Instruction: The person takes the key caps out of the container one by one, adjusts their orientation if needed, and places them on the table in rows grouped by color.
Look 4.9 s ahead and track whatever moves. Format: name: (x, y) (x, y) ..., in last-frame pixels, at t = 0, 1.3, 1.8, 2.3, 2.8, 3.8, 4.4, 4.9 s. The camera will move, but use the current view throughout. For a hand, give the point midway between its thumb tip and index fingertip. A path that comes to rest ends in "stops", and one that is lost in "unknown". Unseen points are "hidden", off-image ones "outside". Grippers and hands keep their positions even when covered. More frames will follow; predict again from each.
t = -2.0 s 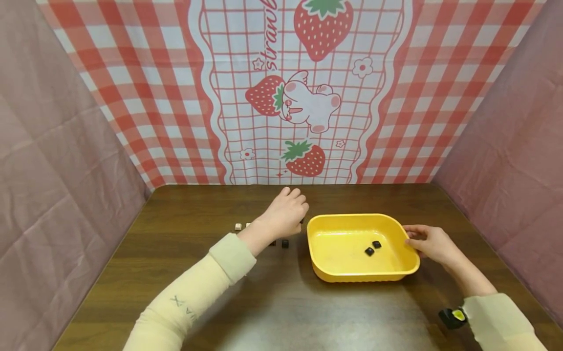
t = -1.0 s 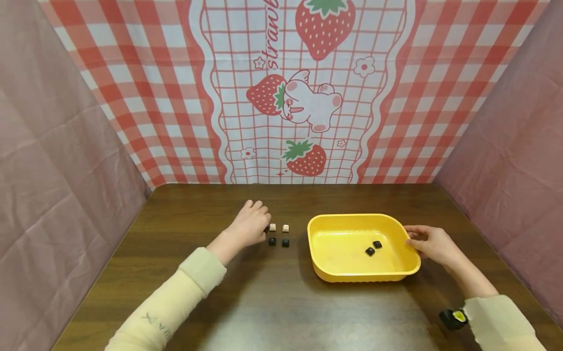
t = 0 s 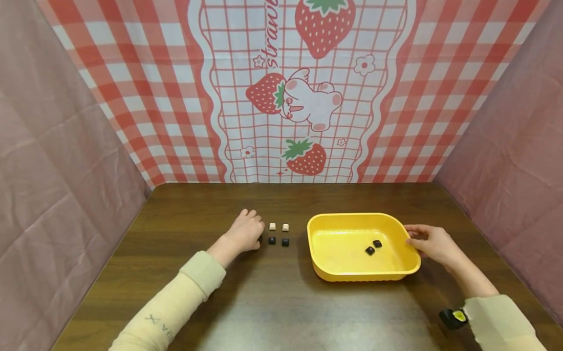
left hand: (264, 238) (313, 228) (341, 230) (366, 239) (377, 245) (375, 254) (373, 253) (368, 251)

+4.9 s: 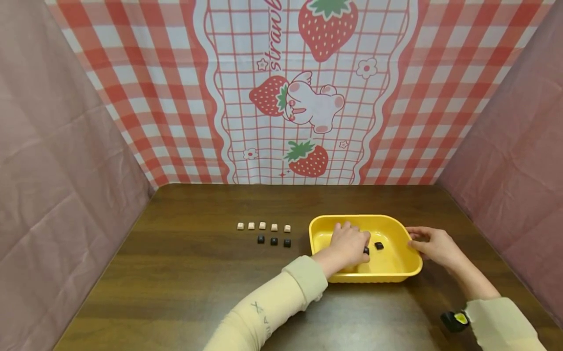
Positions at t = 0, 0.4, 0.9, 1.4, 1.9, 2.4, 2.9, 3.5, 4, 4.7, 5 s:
black key cap: (366, 251) (356, 245) (342, 238) (324, 231) (305, 230) (282, 230) (261, 233) (252, 237) (250, 238) hidden hidden
left hand: (369, 252) (361, 247) (347, 239) (330, 231) (312, 231) (287, 232) (267, 235) (258, 238) (257, 239) (265, 231) (277, 226)

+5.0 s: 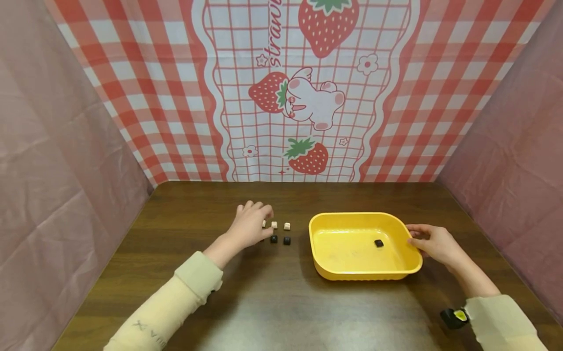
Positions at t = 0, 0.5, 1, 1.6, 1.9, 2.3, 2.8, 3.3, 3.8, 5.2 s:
black key cap: (379, 243) (379, 243) (379, 243) (379, 243) (379, 243) (379, 243) (380, 243) (380, 249) (376, 247) (345, 227)
left hand: (277, 224) (308, 216) (343, 218) (379, 231) (385, 236) (389, 240) (386, 242) (384, 250) (378, 248) (350, 228)

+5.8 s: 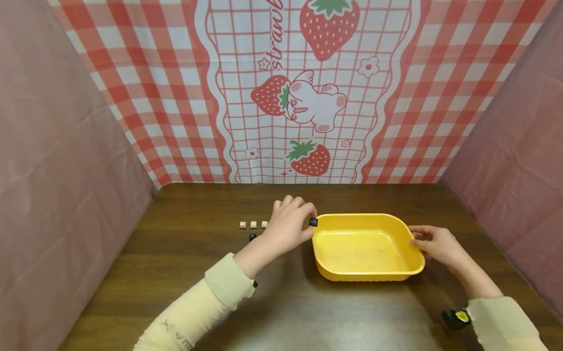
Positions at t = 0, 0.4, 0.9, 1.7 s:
black key cap: (313, 222) (288, 223) (261, 230) (241, 235)
left hand: (318, 223) (293, 224) (267, 230) (246, 237)

